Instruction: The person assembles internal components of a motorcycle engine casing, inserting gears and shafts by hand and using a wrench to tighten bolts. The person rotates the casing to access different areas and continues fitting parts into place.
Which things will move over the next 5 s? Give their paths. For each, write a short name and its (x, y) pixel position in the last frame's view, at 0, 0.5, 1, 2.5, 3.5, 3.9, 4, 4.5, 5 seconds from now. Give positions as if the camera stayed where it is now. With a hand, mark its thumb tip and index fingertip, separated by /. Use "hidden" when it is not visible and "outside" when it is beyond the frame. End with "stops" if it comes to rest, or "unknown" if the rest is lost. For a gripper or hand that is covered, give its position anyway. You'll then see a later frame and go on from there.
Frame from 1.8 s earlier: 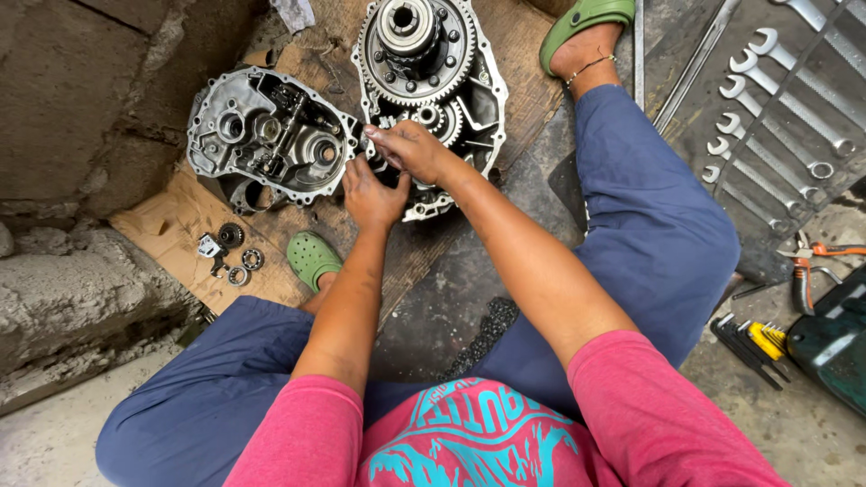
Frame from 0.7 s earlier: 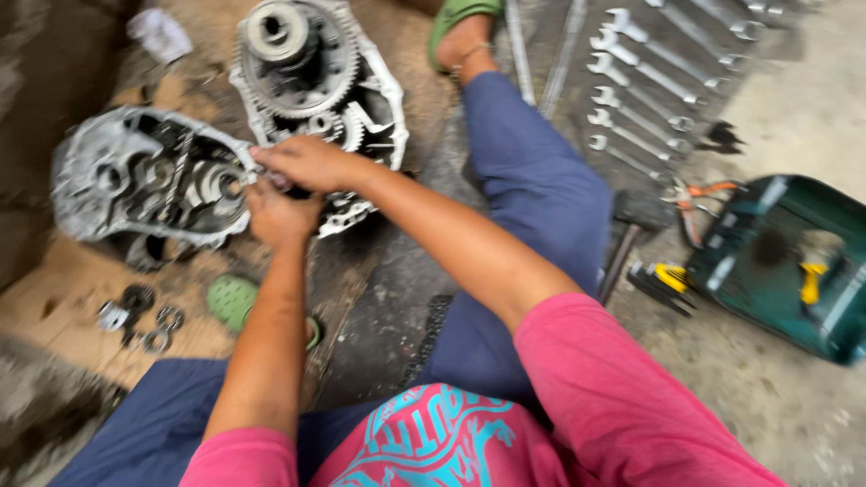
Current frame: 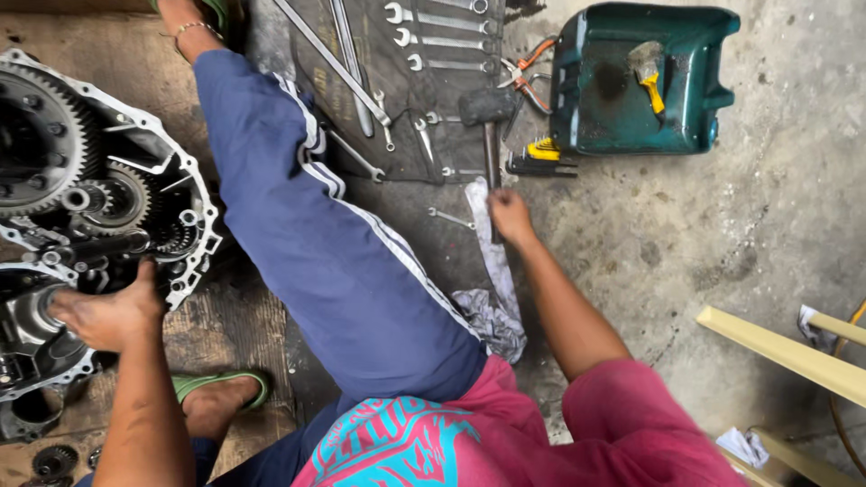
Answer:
dark green cut-open plastic container: (639, 81) (639, 90) (652, 98) stops
hex key set in yellow and black holders: (543, 158) (543, 158) (534, 159) (534, 161) (512, 176) (500, 178) stops
left hand: (151, 264)/(58, 295) (154, 277)/(51, 310) (155, 290)/(51, 316) (142, 269)/(33, 303) (147, 270)/(63, 299) (141, 274)/(73, 295) stops
right hand: (485, 188)/(488, 188) (539, 148)/(543, 133) (535, 140)/(555, 132) (550, 141)/(556, 140) (499, 151)/(507, 148) (421, 52)/(423, 51) (332, 105)/(334, 100) (186, 259)/(186, 257) (178, 258)/(178, 255)

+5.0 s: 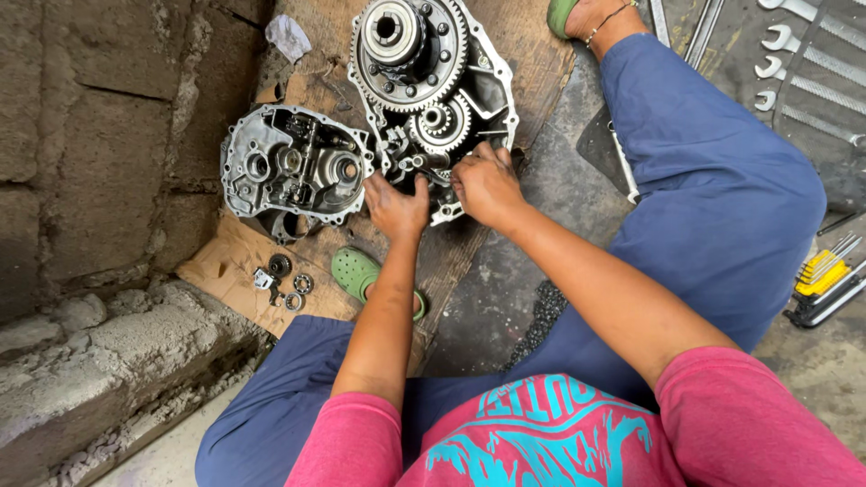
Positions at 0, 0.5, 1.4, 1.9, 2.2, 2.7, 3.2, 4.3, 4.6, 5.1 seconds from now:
left hand: (420, 178)/(377, 173) (426, 174)/(381, 175) (431, 177)/(378, 170) (425, 172)/(381, 174) (422, 171)/(382, 175) (421, 169)/(381, 176) (423, 171)/(384, 178) (420, 182)/(395, 172) (424, 184)/(405, 169) (436, 184)/(410, 166)

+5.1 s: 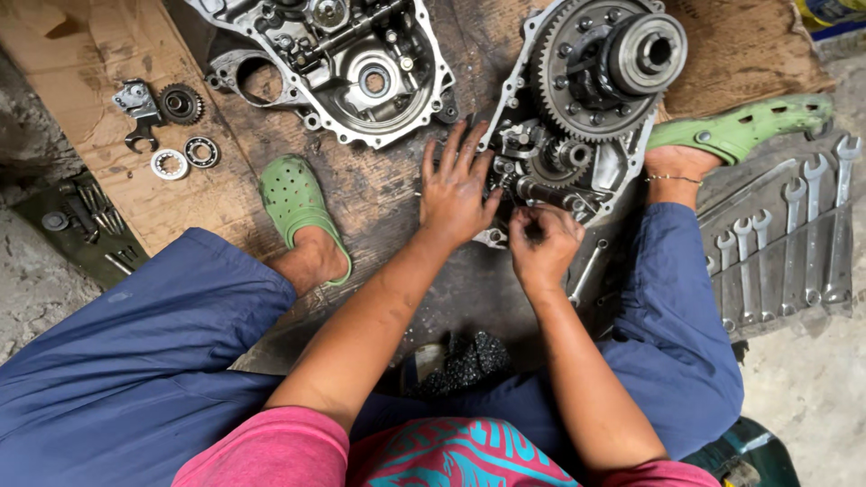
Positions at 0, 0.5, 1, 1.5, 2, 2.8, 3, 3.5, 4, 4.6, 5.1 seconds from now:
small thin metal hex key: (521, 211) (523, 209) (527, 214) (519, 208) hidden hidden hidden hidden hidden (522, 192) (516, 189)
left hand: (499, 193)/(487, 152) (496, 195)/(486, 152) (495, 190)/(484, 148) (487, 184)/(483, 145) (482, 140)/(473, 125) (499, 132)/(489, 123) (501, 135)/(493, 146) (489, 148)/(487, 138) (483, 158)/(480, 132) (500, 145)/(474, 130) (496, 144)/(482, 131)

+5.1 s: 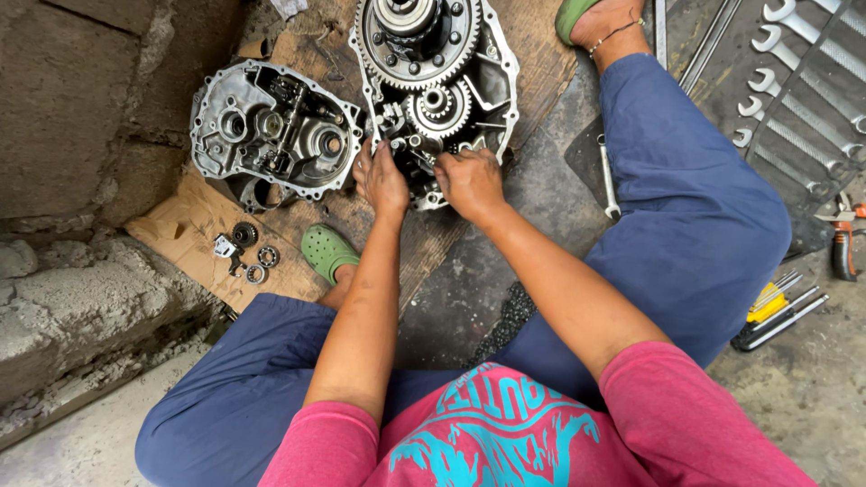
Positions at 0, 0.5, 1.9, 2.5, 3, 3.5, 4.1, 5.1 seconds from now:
small thin metal hex key: (428, 156) hidden hidden hidden hidden hidden hidden (794, 345)
left hand: (383, 136)/(388, 133) (383, 134)/(385, 129) (387, 131)/(384, 130) (389, 132)/(388, 131) (392, 133)/(393, 133) (389, 132)/(387, 130) (391, 133)/(390, 129) (413, 144)/(373, 141)
right hand: (438, 168)/(444, 166) (433, 166)/(442, 167) (430, 162)/(442, 165) (435, 165)/(443, 164) (434, 165)/(439, 164) (443, 171)/(440, 167) (440, 165)/(446, 164) (791, 331)/(796, 338)

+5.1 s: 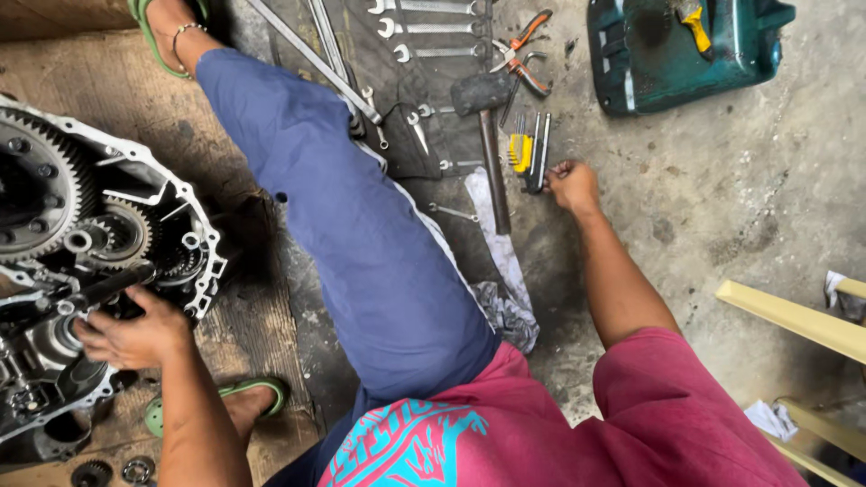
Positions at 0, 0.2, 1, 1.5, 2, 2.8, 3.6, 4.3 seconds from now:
small thin metal hex key: (551, 173) (555, 155) hidden hidden hidden hidden hidden hidden
left hand: (129, 279)/(91, 307) (132, 288)/(96, 309) (134, 292)/(94, 313) (131, 290)/(91, 314) (137, 300)/(93, 316) (140, 306)/(98, 318) stops
right hand: (541, 165)/(548, 167) (543, 157)/(550, 154) (523, 142)/(525, 137) (509, 153)/(510, 145) (509, 152)/(509, 141) (510, 151)/(511, 148) (508, 154)/(513, 143) (509, 156)/(512, 134)

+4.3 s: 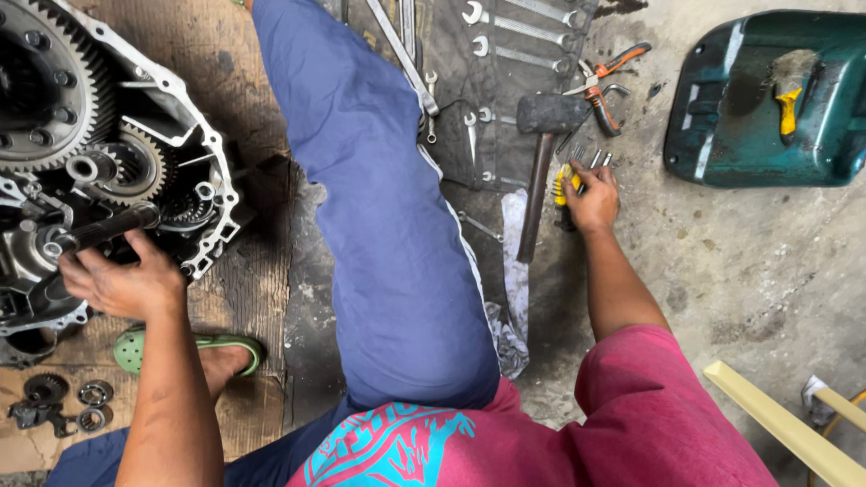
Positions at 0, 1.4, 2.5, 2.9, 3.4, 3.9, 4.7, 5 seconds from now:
left hand: (136, 244)/(89, 242) (132, 245)/(79, 240) (128, 241)/(74, 242) (124, 238)/(69, 236) (131, 244)/(77, 242) (132, 239)/(82, 240) (137, 242)/(91, 247) (138, 238)/(88, 245)
right hand: (561, 179)/(572, 157) (562, 183)/(572, 166) (564, 179)/(572, 157) (563, 181)/(572, 158) (564, 180)/(572, 159) (563, 177)/(570, 162) (559, 178)/(572, 162) (568, 164)/(575, 151)

